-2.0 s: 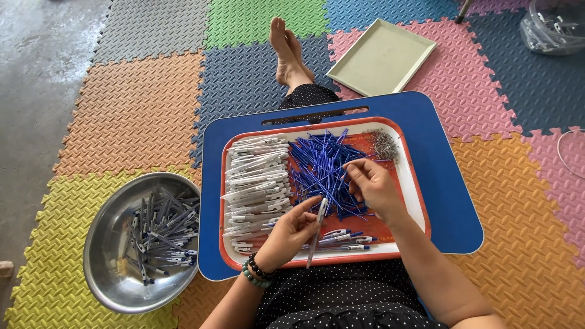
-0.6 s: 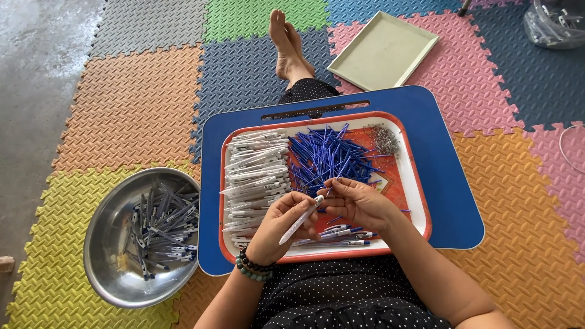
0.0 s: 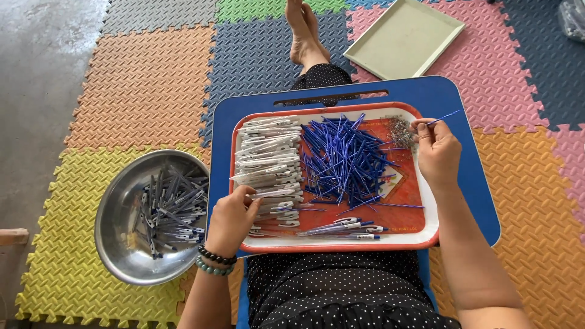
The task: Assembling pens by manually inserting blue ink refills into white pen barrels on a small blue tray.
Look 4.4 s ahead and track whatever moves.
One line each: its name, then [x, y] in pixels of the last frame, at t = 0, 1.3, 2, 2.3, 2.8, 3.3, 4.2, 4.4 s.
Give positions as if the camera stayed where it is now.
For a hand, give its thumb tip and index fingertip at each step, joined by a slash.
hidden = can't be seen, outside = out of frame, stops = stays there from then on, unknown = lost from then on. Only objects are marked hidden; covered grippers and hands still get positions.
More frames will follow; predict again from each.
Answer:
white pen barrel: [335, 224] [341, 219] [327, 200] [326, 202] [323, 201] [318, 204] [310, 209] [315, 208]
blue ink refill: [437, 121] [424, 136] [371, 157] [358, 155] [361, 153] [399, 128] [338, 159] [337, 170]
left hand: [258, 202]/[254, 194] [339, 232]/[337, 222] [322, 191]/[327, 180] [323, 191]/[332, 182] [321, 191]/[328, 180] [316, 195]/[325, 181] [309, 197]/[318, 181] [313, 196]/[323, 182]
right hand: [420, 122]/[413, 123] [398, 142]/[396, 141] [349, 165]/[348, 154] [347, 158]/[343, 158] [345, 161]/[348, 165] [374, 133]/[378, 142] [355, 150]/[364, 141] [342, 163]/[335, 168]

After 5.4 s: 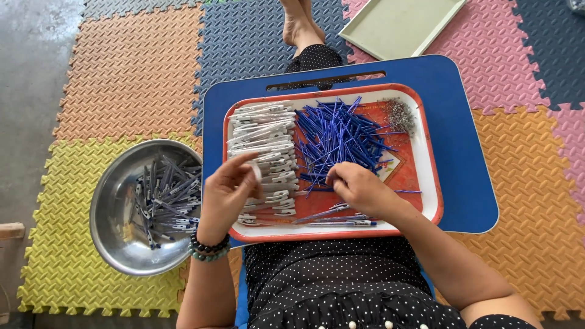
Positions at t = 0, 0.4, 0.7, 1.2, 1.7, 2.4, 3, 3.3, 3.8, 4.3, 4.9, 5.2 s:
white pen barrel: [253, 172] [247, 146] hidden hidden hidden hidden hidden hidden hidden hidden hidden hidden
white pen barrel: [322, 214] [322, 214] [322, 214] [322, 214] [332, 218] [326, 184] [328, 186] [329, 187] [329, 190] [339, 209] [324, 214] [327, 213]
blue ink refill: hidden hidden hidden [410, 109] [392, 129] [355, 178] [356, 180] [350, 187] [356, 155] [344, 171] [345, 160] [338, 167]
left hand: [255, 173]/[257, 151] [241, 148]/[242, 144] [248, 141]/[251, 138] [326, 211]/[327, 209] [330, 220]/[331, 212] [324, 185]/[320, 163] [326, 188]/[321, 165] [327, 187]/[321, 165] [326, 187]/[322, 166] [336, 206]/[338, 184] [322, 210]/[326, 182] [325, 208]/[329, 180]
right hand: [336, 184]/[330, 183] [341, 200]/[345, 192] [345, 184]/[346, 180] [401, 115]/[391, 122] [371, 137]/[372, 133] [326, 182]/[331, 178] [326, 181]/[331, 178] [327, 181]/[330, 180] [344, 174]/[354, 137] [345, 162]/[346, 173] [365, 141]/[364, 138] [339, 169]/[333, 170]

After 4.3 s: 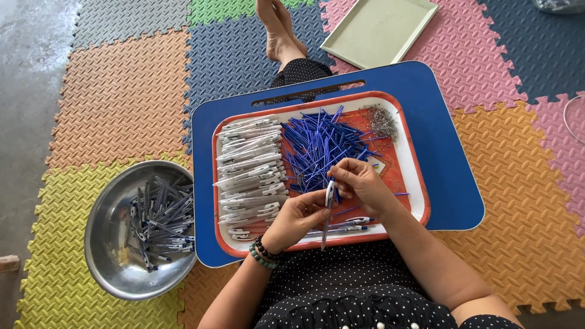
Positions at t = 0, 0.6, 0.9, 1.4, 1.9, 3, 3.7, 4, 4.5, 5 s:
white pen barrel: [327, 213] [312, 219] [314, 217] [305, 220] [246, 152] hidden hidden hidden hidden hidden
white pen barrel: [336, 230] [336, 230] [336, 230] [336, 230] [336, 230] [339, 223] [320, 177] [315, 177] [317, 181] [319, 182]
blue ink refill: [332, 175] [332, 165] [326, 172] [335, 168] [405, 119] [419, 116] [424, 122] [355, 152] [344, 166] [348, 169]
left hand: [327, 211]/[328, 189] [313, 215]/[316, 188] [315, 213]/[318, 185] [307, 211]/[313, 192] [231, 150]/[230, 153] [335, 225]/[339, 214] [319, 186]/[310, 158] [314, 180]/[312, 159] [319, 182]/[317, 162] [322, 186]/[316, 163]
right hand: [332, 167]/[334, 177] [351, 146]/[350, 142] [327, 174]/[322, 175] [341, 157]/[337, 161] [397, 120]/[400, 123] [410, 120]/[410, 120] [419, 120]/[421, 118] [332, 156]/[334, 154] [320, 171]/[323, 168] [319, 175]/[326, 171]

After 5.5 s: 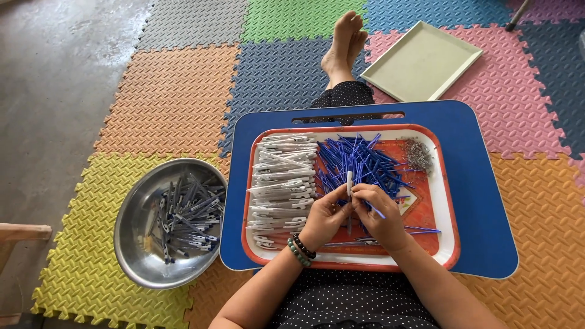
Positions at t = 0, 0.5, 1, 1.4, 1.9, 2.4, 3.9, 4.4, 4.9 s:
white pen barrel: [349, 201] [343, 202] [352, 214] [350, 214] [339, 205] [327, 196] [281, 142] hidden hidden
blue ink refill: [371, 206] [368, 180] [379, 171] [378, 176] [378, 178] [378, 180] [458, 152] [461, 157] [464, 158]
left hand: [351, 205]/[348, 182] [343, 199]/[343, 181] [356, 215]/[363, 197] [352, 212]/[358, 187] [339, 201]/[351, 197] [338, 200]/[343, 186] [279, 159]/[277, 141] [275, 171]/[284, 166] [357, 231]/[357, 232]
right hand: [351, 197]/[352, 195] [367, 187]/[380, 158] [390, 158]/[383, 160] [382, 168]/[381, 167] [361, 190]/[351, 198] [386, 178]/[381, 176] [448, 148]/[446, 152] [456, 152]/[448, 153] [455, 156]/[451, 155]

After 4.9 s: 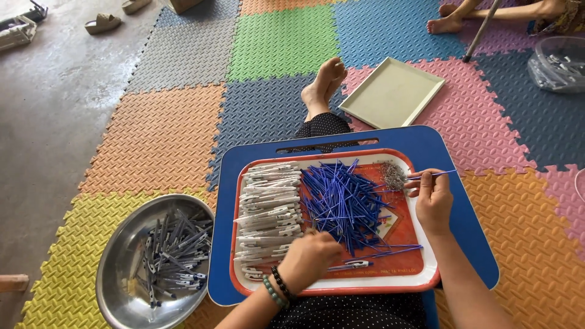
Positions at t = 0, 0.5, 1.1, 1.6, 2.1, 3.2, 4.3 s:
white pen barrel: [343, 266] [343, 263] [333, 228] [331, 228] [333, 230] [342, 249] [321, 245]
blue ink refill: [431, 175] [388, 180] [367, 205] [360, 218] [359, 224] [348, 211] hidden
left hand: [342, 252]/[341, 253] [340, 267]/[349, 260] [330, 225]/[328, 206] [326, 226]/[325, 206] [327, 229]/[324, 209] [341, 246]/[343, 222] [323, 231]/[332, 225]
right hand: [423, 174]/[420, 174] [375, 185]/[375, 179] [342, 209]/[345, 205] [334, 221]/[338, 217] [332, 224]/[337, 220] [350, 206]/[348, 211] [343, 216]/[344, 227]

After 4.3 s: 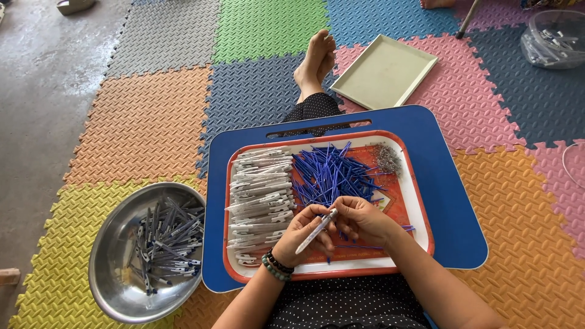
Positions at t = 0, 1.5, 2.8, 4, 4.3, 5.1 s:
blue ink refill: hidden [355, 188] [430, 161] hidden hidden hidden
bunch of white pen barrels: hidden hidden [175, 243] [140, 259] [161, 204] [295, 212]
left hand: [317, 216]/[326, 210] [319, 221]/[323, 204] [179, 242]/[174, 237] [142, 251]/[144, 246] [182, 209]/[180, 193] [294, 243]/[292, 218]
right hand: [338, 200]/[339, 211] [354, 189]/[356, 185] [430, 157]/[430, 154] [391, 174]/[387, 167] [374, 215]/[363, 213] [346, 241]/[345, 240]

